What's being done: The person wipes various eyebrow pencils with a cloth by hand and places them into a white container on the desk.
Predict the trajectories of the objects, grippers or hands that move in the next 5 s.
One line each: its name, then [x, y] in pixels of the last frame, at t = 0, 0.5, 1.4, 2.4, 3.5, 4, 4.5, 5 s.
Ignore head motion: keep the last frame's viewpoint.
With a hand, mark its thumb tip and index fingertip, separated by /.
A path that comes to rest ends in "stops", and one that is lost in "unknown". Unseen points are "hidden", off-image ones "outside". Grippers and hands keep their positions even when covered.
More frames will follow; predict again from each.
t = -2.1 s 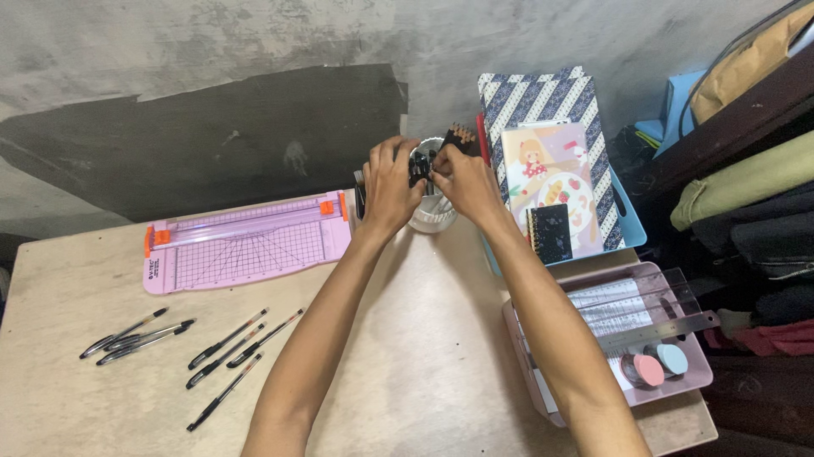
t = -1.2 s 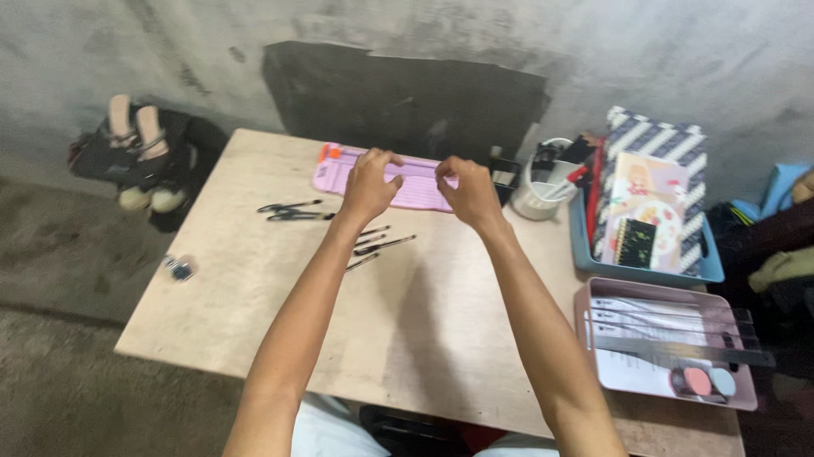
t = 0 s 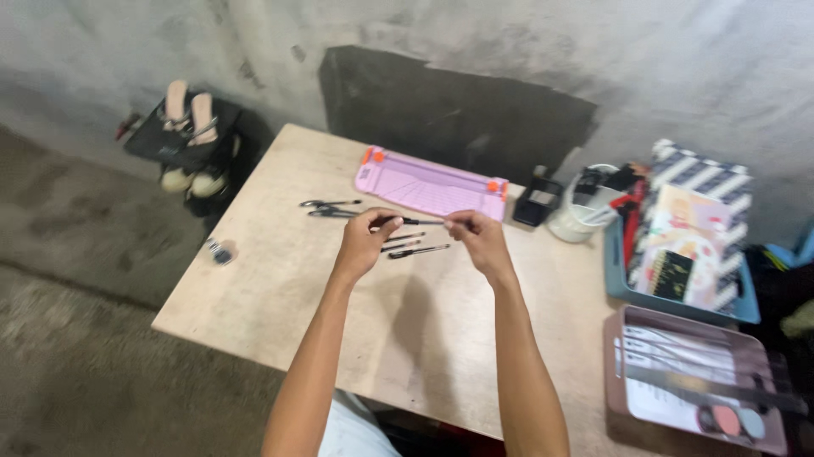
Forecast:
black capped pen with clear barrel: [417, 222] [522, 229] [500, 244] [505, 250] [507, 253] [507, 253] [522, 259] [523, 259]
left hand: [400, 222]/[400, 218] [486, 217]/[489, 199] [463, 235]/[460, 222] [483, 240]/[478, 227] [492, 244]/[479, 230] [461, 238]/[478, 232] [509, 251]/[496, 237] [488, 242]/[499, 237]
right hand: [447, 226]/[447, 219] [563, 246]/[570, 226] [550, 255]/[548, 243] [537, 255]/[544, 242] [527, 254]/[542, 249] [560, 263]/[542, 249] [536, 260]/[558, 258] [574, 270]/[557, 258]

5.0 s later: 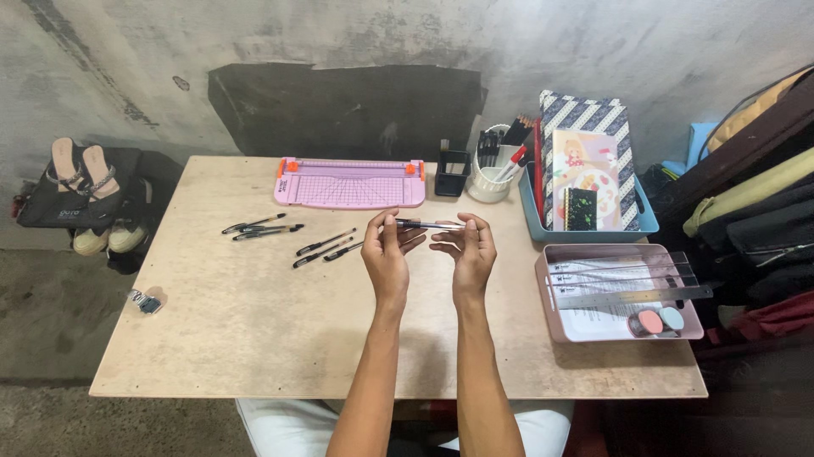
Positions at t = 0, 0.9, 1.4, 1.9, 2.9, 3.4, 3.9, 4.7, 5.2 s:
black capped pen with clear barrel: [429, 225] [421, 223] [420, 224] [419, 225] [441, 211] [512, 154] [500, 126] hidden hidden
left hand: [389, 217]/[401, 210] [404, 219]/[383, 200] [378, 220]/[386, 206] [379, 220]/[386, 206] [438, 207]/[410, 191] [509, 167]/[509, 152] [497, 125]/[498, 116] [483, 145]/[481, 137] [456, 149]/[454, 140]
right hand: [474, 222]/[460, 216] [458, 223]/[458, 204] [460, 223]/[456, 205] [463, 222]/[451, 207] [483, 215]/[476, 200] [511, 161]/[516, 146] [503, 124]/[506, 112] [486, 142]/[492, 128] [475, 144]/[479, 131]

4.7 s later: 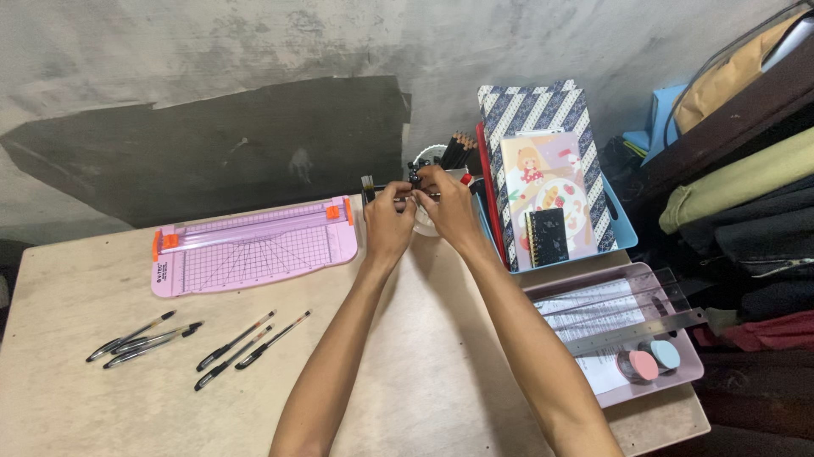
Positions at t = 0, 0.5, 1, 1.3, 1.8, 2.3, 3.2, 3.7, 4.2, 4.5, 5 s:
black capped pen with clear barrel: [235, 340] [235, 340] [235, 340] [235, 340] [220, 340] [210, 326] [323, 360] [320, 362] [322, 361] [313, 365] [316, 368]
left hand: [414, 197]/[410, 184] [375, 219]/[370, 205] [172, 309]/[165, 296] [132, 364]/[127, 352] [199, 360]/[197, 351] [173, 361]/[166, 346] [301, 403]/[258, 369] [243, 407]/[251, 364] [256, 403]/[257, 368] [246, 413]/[234, 374] [280, 407]/[251, 384]
right hand: [418, 192]/[422, 173] [399, 210]/[401, 193] [252, 311]/[244, 300] [219, 341]/[211, 333] [217, 345]/[212, 341] [223, 328]/[228, 314] [330, 373]/[364, 347] [375, 362]/[363, 350] [366, 364]/[362, 345] [368, 371]/[356, 346] [342, 377]/[354, 356]

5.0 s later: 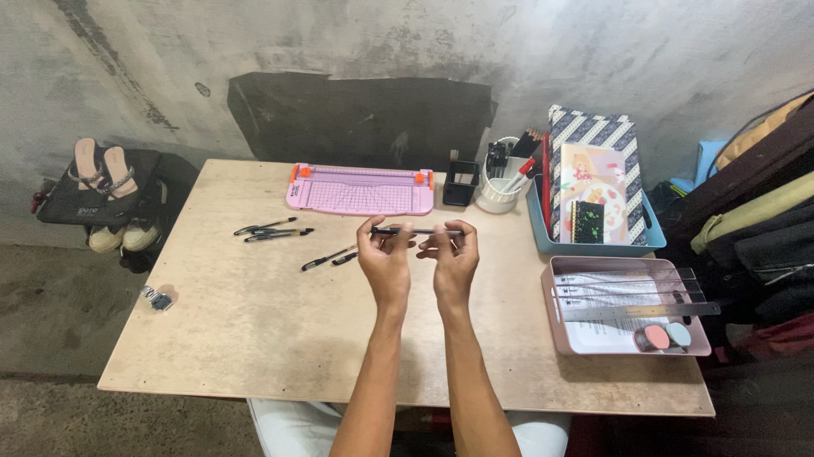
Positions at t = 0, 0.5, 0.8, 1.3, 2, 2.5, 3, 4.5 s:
left hand: [406, 226]/[386, 216] [409, 228]/[385, 216] [414, 234]/[380, 223] [365, 228]/[374, 216] [387, 224]/[390, 219] [377, 220]/[383, 212] [396, 227]/[389, 220] [408, 224]/[392, 212]
right hand: [439, 229]/[445, 224] [454, 229]/[450, 218] [442, 231]/[441, 219] [454, 230]/[446, 216] [450, 227]/[449, 216] [464, 227]/[456, 216] [442, 228]/[446, 220] [456, 228]/[454, 220]

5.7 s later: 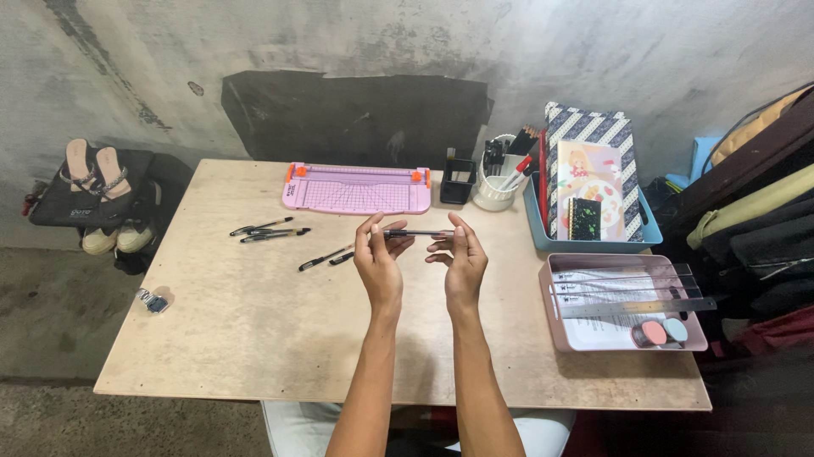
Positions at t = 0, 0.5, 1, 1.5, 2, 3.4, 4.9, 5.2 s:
black capped pen with clear barrel: [418, 232] [416, 229] [419, 230] [417, 232] [435, 226] [498, 141] hidden hidden
left hand: [372, 226]/[385, 213] [397, 225]/[386, 217] [380, 224]/[390, 218] [391, 226]/[386, 212] [425, 222]/[410, 210] [491, 150]/[493, 125] [400, 178]/[397, 166] [312, 216]/[308, 204]
right hand: [460, 230]/[449, 215] [455, 230]/[452, 217] [460, 229]/[451, 217] [448, 230]/[449, 217] [480, 230]/[468, 214] [502, 137]/[506, 127] [425, 184]/[425, 177] [354, 218]/[351, 212]

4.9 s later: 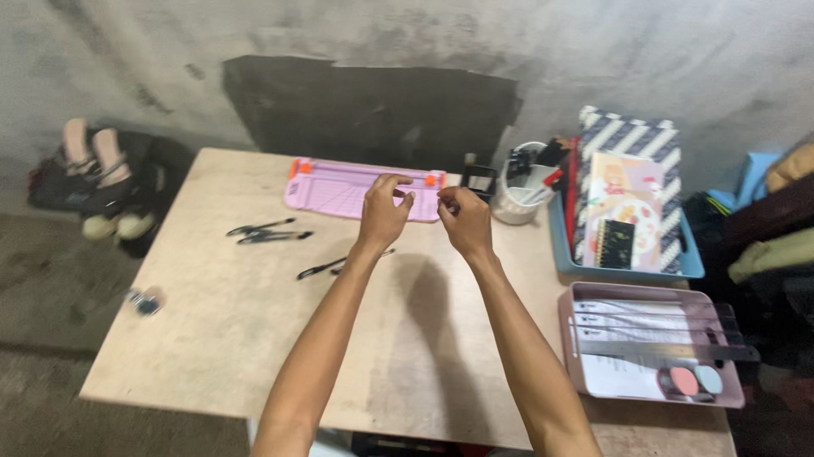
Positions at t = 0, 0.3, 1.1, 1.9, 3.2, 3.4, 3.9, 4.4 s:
black capped pen with clear barrel: [326, 267] [326, 267] [319, 252] [463, 217] [442, 253] [442, 261] stops
left hand: [412, 195]/[411, 181] [313, 229]/[309, 217] [301, 262]/[299, 252] [432, 221]/[431, 191] [399, 254]/[399, 227] [438, 267]/[406, 246] [404, 259]/[400, 240] [396, 255]/[403, 233]
right hand: [441, 203]/[441, 195] [359, 234]/[356, 227] [330, 251]/[328, 246] [511, 226]/[520, 199] [492, 266]/[484, 243] [462, 261]/[475, 247] [477, 264]/[476, 244] [493, 265]/[479, 248]

